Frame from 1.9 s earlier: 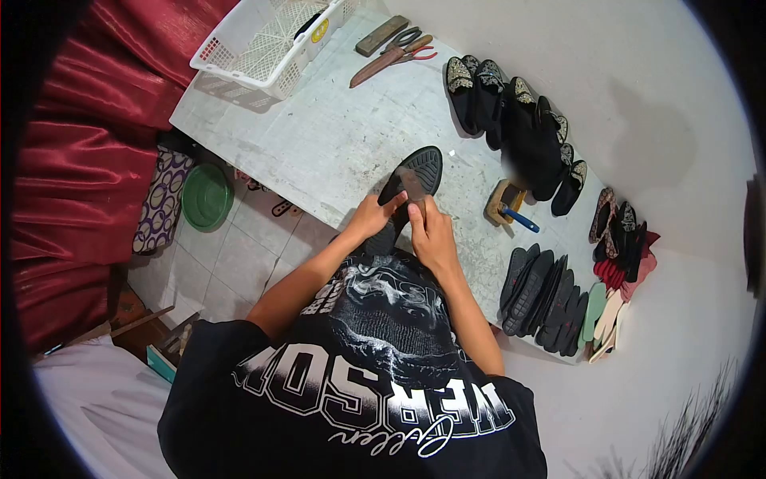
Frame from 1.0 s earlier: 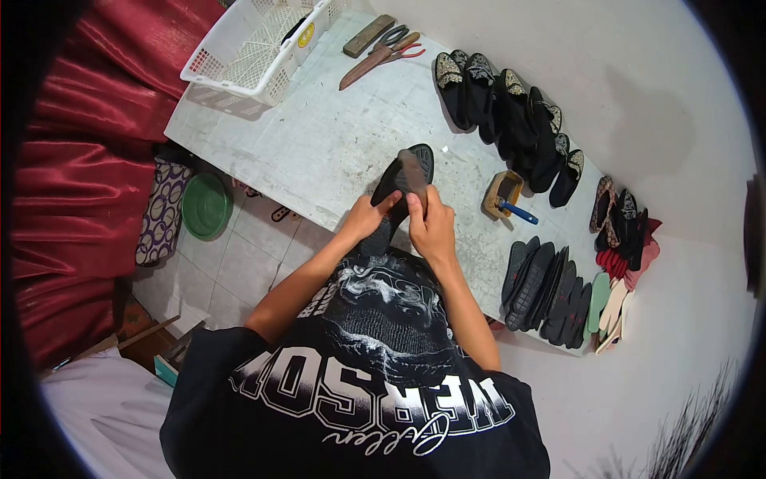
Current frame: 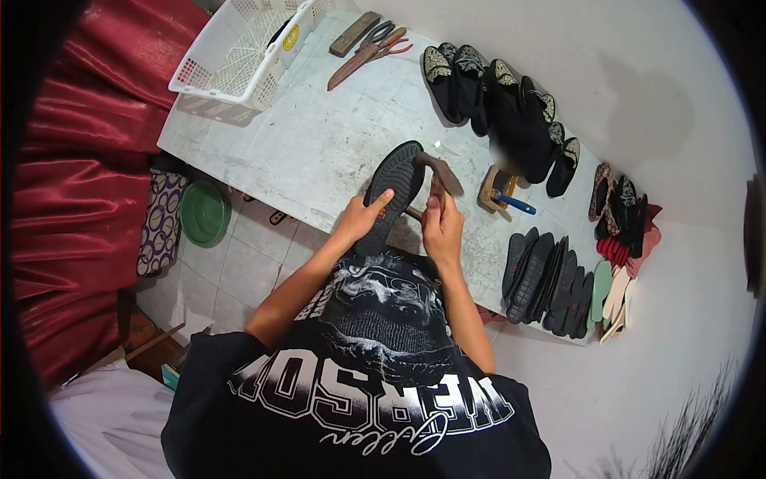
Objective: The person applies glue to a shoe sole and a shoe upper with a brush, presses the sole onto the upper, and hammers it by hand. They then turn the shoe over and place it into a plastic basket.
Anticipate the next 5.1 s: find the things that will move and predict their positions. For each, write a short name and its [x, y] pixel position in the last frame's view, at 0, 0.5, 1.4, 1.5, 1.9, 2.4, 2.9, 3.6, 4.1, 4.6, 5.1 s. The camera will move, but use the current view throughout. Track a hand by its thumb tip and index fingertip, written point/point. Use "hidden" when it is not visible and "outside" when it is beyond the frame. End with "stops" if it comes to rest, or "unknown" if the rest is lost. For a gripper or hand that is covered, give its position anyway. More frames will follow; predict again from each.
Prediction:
black loafer with gold embroidered toe: [390, 193] [394, 186] [405, 164] [406, 161] [408, 156] [409, 152] [410, 152] [410, 160] [405, 167] [402, 170] [400, 172]
hammer with wooden handle: [439, 194] [440, 207] [433, 210] [428, 204] [429, 218] [425, 211] [426, 221] [430, 216] [428, 211] [408, 212] [408, 199]
left hand: [391, 191]/[385, 211] [391, 181]/[385, 202] [408, 147]/[400, 160] [412, 146]/[401, 161] [414, 137]/[404, 152] [396, 188]/[384, 142] [409, 202]/[389, 147] [399, 208]/[389, 153] [387, 218]/[380, 161] [388, 221]/[379, 168] [387, 222]/[381, 185]
right hand: [429, 197]/[427, 199] [428, 210]/[428, 208] [423, 213]/[424, 212] [421, 209]/[423, 208] [418, 218]/[421, 219] [417, 216]/[420, 216] [416, 226]/[420, 223] [418, 220]/[424, 222] [419, 218]/[424, 221] [399, 214]/[411, 216] [401, 204]/[413, 210]

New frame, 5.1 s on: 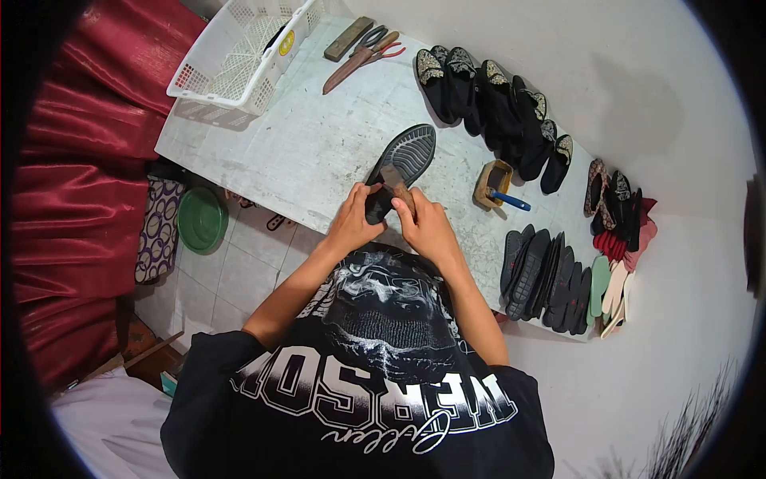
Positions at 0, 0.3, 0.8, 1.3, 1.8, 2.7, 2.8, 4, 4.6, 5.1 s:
hammer with wooden handle: [405, 196] [405, 190] [417, 171] [418, 177] [414, 178] [426, 159] [433, 156] [439, 200] [420, 210] [412, 227]
left hand: [384, 220]/[377, 184] [382, 223]/[376, 186] [388, 223]/[373, 183] [410, 170]/[401, 130] [405, 180]/[394, 134] [417, 181]/[395, 139] [419, 180]/[396, 140] [414, 157]/[404, 145] [428, 142]/[407, 130] [430, 134]/[409, 125]
right hand: [397, 200]/[410, 207] [399, 195]/[411, 199] [410, 175]/[419, 183] [409, 174]/[418, 184] [408, 183]/[416, 192] [419, 163]/[425, 174] [427, 157]/[430, 172] [429, 201]/[428, 200] [408, 218]/[418, 220] [399, 228]/[412, 231]

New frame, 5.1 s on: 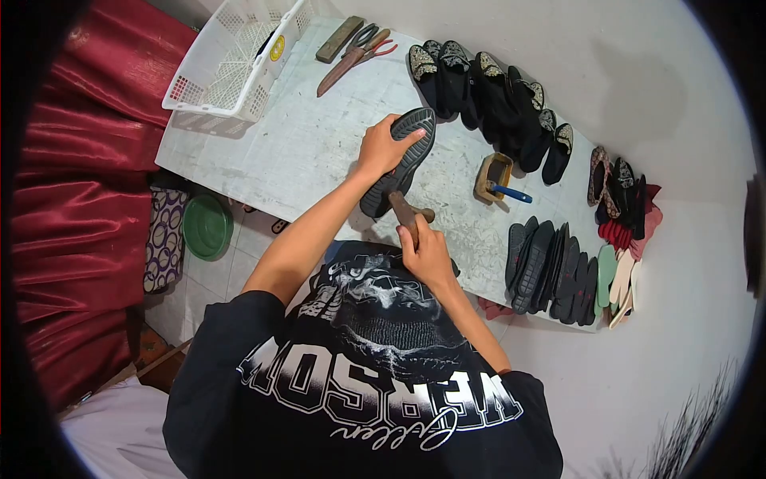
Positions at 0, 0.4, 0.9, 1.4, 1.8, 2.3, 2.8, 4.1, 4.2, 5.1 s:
black loafer with gold embroidered toe: [397, 162] [403, 150] [403, 149] [404, 151] [403, 157] [401, 166] [399, 170] [397, 174] stops
hammer with wooden handle: [410, 226] [404, 227] [391, 229] [387, 227] [382, 220] [378, 225] [394, 216] [402, 207] [404, 210] [408, 187]
left hand: [424, 132]/[403, 123] [425, 119]/[406, 112] [426, 120]/[405, 113] [424, 121]/[404, 115] [421, 128]/[403, 126] [419, 138]/[411, 131] [417, 144]/[406, 138] [405, 188]/[387, 134] [401, 187]/[386, 134] [404, 198]/[382, 140]
right hand: [397, 229]/[411, 231] [396, 235]/[408, 232] [389, 240]/[406, 237] [381, 233]/[398, 229] [377, 230]/[393, 226] [374, 237]/[390, 230] [385, 227]/[401, 223] [395, 214]/[403, 201] [394, 214]/[402, 202] [400, 192]/[410, 195]

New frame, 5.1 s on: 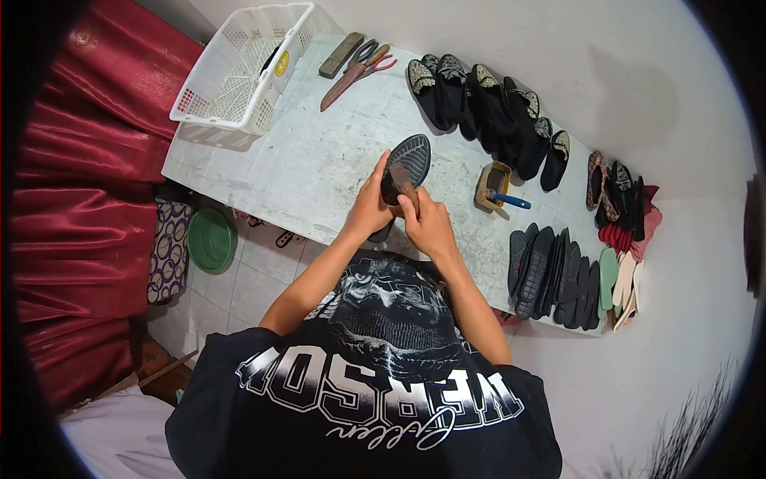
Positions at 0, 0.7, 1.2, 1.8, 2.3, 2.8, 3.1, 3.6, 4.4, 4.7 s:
hammer with wooden handle: [409, 194] [406, 186] [428, 179] [406, 210] [405, 213] [411, 211] [426, 187] [435, 183] [419, 214] [413, 201]
right hand: [403, 198]/[412, 201] [400, 192]/[412, 198] [418, 182]/[425, 191] [397, 214]/[409, 216] [398, 222]/[412, 222] [404, 217]/[416, 220] [418, 191]/[421, 199] [427, 189]/[428, 191] [408, 218]/[412, 220] [407, 208]/[414, 215]

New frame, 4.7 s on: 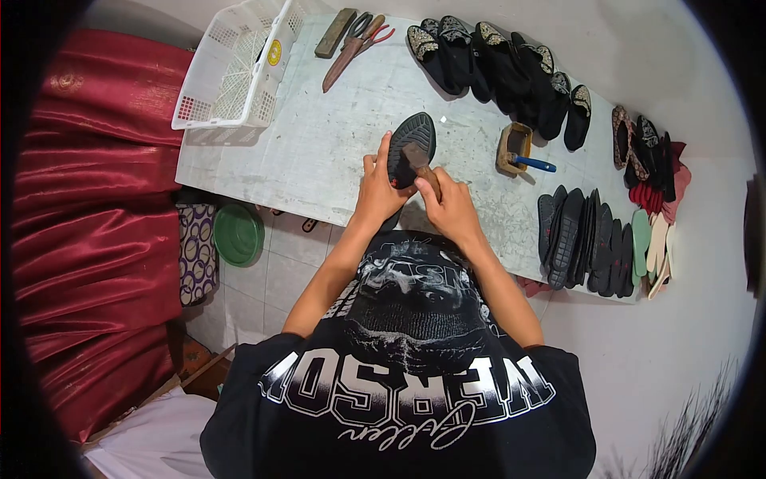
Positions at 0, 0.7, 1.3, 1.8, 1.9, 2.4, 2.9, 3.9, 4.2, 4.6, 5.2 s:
black loafer with gold embroidered toe: [403, 169] [406, 171] [407, 165] [416, 151] stops
hammer with wooden handle: [426, 175] [426, 164] [430, 172] [432, 170] [438, 168] [436, 164] [431, 196] [491, 214] [492, 217] stops
left hand: [415, 187]/[385, 131] [414, 188]/[385, 131] [418, 185]/[387, 125] [426, 167]/[401, 108] [426, 162]/[405, 104] [419, 167]/[418, 109] [409, 156]/[409, 106] [482, 203]/[489, 183] [479, 213]/[488, 202] [450, 193]/[451, 150] [419, 196]/[406, 156]
right hand: [420, 183]/[429, 189] [416, 171]/[428, 173] [425, 176]/[432, 180] [425, 181]/[435, 190] [428, 176]/[437, 185] [427, 172]/[435, 179] [426, 207]/[435, 206] [483, 224]/[495, 219] [485, 227]/[497, 223] [479, 192]/[490, 176] [427, 109]/[440, 90]

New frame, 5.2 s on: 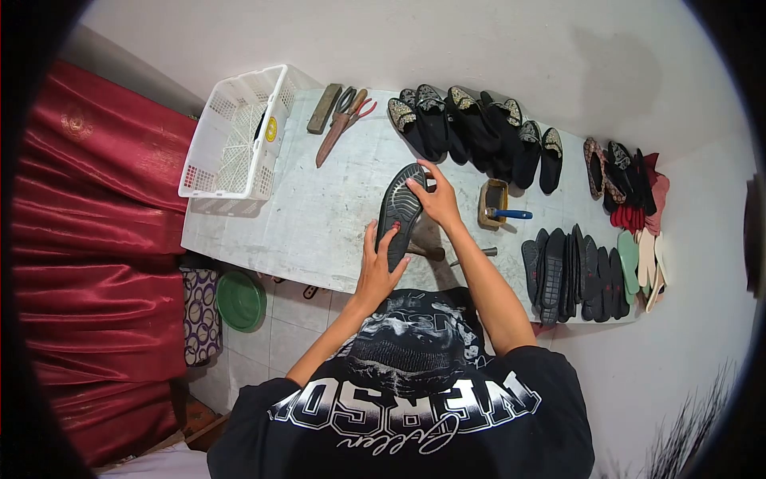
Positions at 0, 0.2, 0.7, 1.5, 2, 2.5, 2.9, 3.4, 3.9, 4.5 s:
black loafer with gold embroidered toe: [401, 216] [401, 215] [406, 199] [415, 178] [426, 204] [413, 240] [366, 245] [264, 207] [221, 141] [249, 127]
left hand: [408, 260]/[393, 225] [399, 270]/[392, 241] [399, 255]/[392, 233] [391, 234]/[386, 210] [373, 214]/[372, 201] [346, 240]/[357, 240] [307, 264]/[323, 253] [242, 250]/[258, 248] [203, 177]/[215, 178] [238, 145]/[245, 150]
right hand: [408, 181]/[418, 162] [410, 180]/[418, 161] [415, 159]/[424, 145] [434, 138]/[441, 128] [489, 182]/[478, 171] [474, 224]/[476, 224] [407, 201]/[412, 206] [268, 152]/[278, 152] [223, 104]/[234, 102] [256, 102]/[262, 97]

